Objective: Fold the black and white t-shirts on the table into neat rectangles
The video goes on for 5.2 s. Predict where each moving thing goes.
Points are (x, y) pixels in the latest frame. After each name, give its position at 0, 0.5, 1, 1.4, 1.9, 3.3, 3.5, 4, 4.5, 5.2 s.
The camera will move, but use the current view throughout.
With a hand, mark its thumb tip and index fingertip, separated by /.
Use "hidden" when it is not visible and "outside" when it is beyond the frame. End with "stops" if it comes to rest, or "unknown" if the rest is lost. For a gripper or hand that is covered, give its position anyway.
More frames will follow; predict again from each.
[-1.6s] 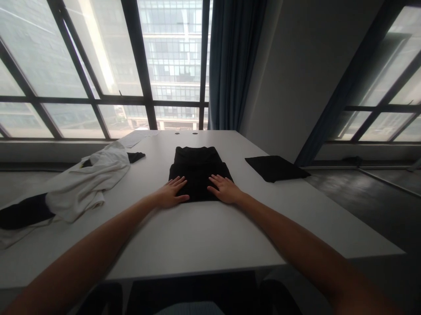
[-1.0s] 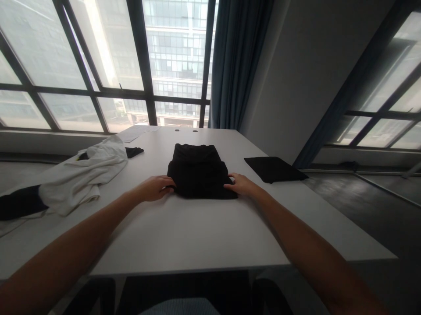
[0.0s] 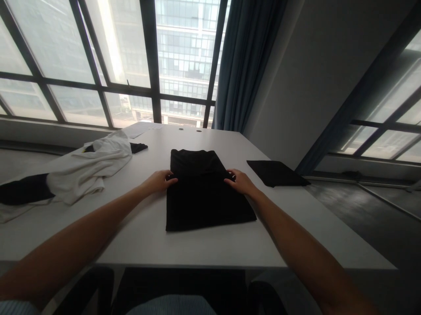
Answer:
black t-shirt: (204, 191) (204, 189) (204, 191) (204, 189) (205, 190) (200, 199) (201, 199) (201, 198) (201, 198) (199, 195)
left hand: (177, 179)/(173, 179) (179, 177)/(175, 172) (186, 182)/(188, 175) (184, 189)/(185, 176) (165, 196)/(182, 188) (176, 186)/(181, 181) (176, 187)/(182, 182) (176, 187)/(182, 182) (176, 187)/(182, 182) (157, 186)/(163, 190)
right hand: (225, 180)/(225, 171) (228, 176)/(228, 170) (218, 178)/(217, 169) (219, 182)/(218, 174) (233, 184)/(225, 174) (214, 159)/(216, 159) (216, 162)/(217, 160) (209, 163)/(210, 159) (204, 165)/(208, 161) (230, 179)/(222, 172)

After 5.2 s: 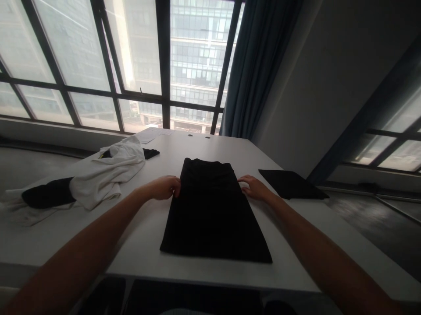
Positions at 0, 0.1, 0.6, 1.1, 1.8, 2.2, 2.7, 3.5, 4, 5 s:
black t-shirt: (212, 205) (212, 205) (212, 204) (212, 185) (208, 185) (208, 185) (207, 185) (209, 185) (203, 188) (196, 186)
left hand: (172, 194)/(177, 199) (167, 203)/(175, 204) (175, 203)/(186, 205) (189, 182)/(187, 183) (186, 186)/(183, 179) (183, 196)/(181, 189) (206, 197)/(206, 187) (199, 200)/(200, 184) (175, 180)/(179, 180) (178, 183)/(175, 177)
right hand: (243, 189)/(235, 181) (252, 199)/(240, 186) (244, 205)/(239, 203) (239, 180)/(239, 184) (235, 185)/(236, 179) (236, 193)/(236, 185) (213, 193)/(211, 184) (232, 186)/(234, 179) (225, 208)/(222, 205) (225, 201)/(226, 201)

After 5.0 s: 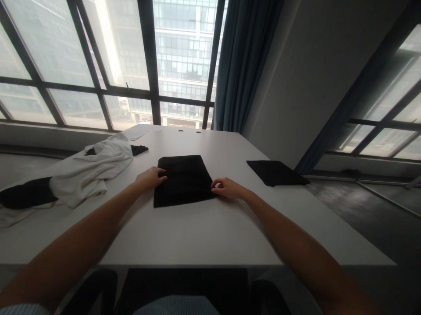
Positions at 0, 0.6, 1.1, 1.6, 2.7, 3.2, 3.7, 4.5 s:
black t-shirt: (184, 179) (184, 179) (183, 179) (193, 187) (249, 130) (250, 152) (255, 155) (255, 155)
left hand: (166, 177)/(164, 171) (175, 176)/(166, 168) (179, 179)/(171, 166) (185, 187)/(183, 173) (182, 191)/(183, 182) (182, 190)/(183, 182) (177, 184)/(179, 180) (112, 160)/(105, 161)
right hand: (212, 191)/(213, 191) (206, 182)/(208, 174) (202, 182)/(206, 183) (215, 166)/(207, 179) (263, 128)/(268, 126) (261, 157)/(269, 155) (270, 171)/(274, 172) (228, 181)/(229, 182)

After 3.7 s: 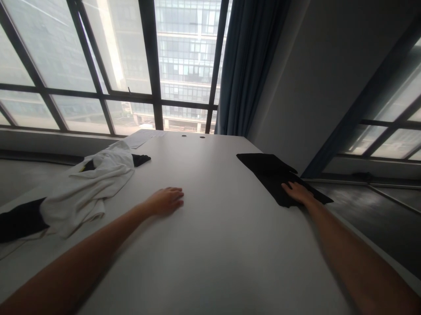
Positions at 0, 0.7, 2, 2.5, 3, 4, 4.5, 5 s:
white t-shirt: (89, 186) (93, 184) (194, 198) (191, 220) (189, 199) (182, 191) (187, 195) (193, 211)
left hand: (182, 201)/(184, 194) (111, 175)/(104, 175) unknown
right hand: (283, 182)/(287, 183) (239, 195)/(239, 196) (223, 200)/(216, 201) (223, 211)/(224, 210) (251, 188)/(249, 188) (249, 189)/(248, 181) (263, 190)/(263, 188) (249, 202)/(252, 203)

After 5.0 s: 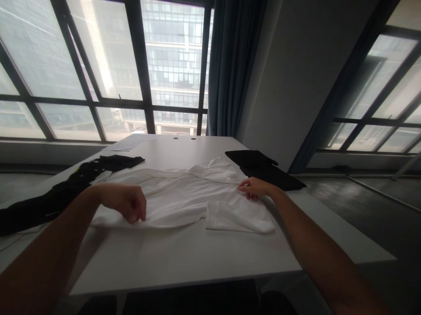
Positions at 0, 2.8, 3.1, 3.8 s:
left hand: (133, 222)/(136, 215) (155, 176)/(149, 168) (152, 173)/(148, 165) (150, 168)/(149, 164)
right hand: (236, 190)/(239, 192) (206, 163)/(210, 159) (200, 160)/(204, 161) (208, 157)/(212, 155)

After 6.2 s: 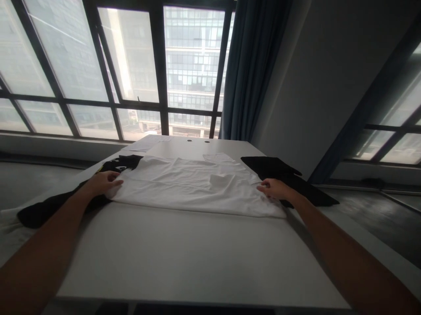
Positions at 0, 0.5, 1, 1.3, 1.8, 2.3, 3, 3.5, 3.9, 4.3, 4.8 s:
left hand: (123, 181)/(118, 176) (123, 185)/(116, 179) (120, 183)/(119, 179) (118, 192)/(118, 190) (121, 191)/(119, 188) (148, 189)/(148, 189) (148, 190)/(149, 190) (146, 189)/(144, 189) stops
right hand: (255, 186)/(260, 185) (260, 208)/(271, 206) (261, 211)/(264, 200) (272, 210)/(273, 201) (275, 207)/(278, 199) (228, 175)/(228, 179) (226, 168)/(226, 165) (235, 184)/(237, 178) (233, 180)/(237, 172) (234, 176)/(236, 173) (235, 176)/(237, 176)

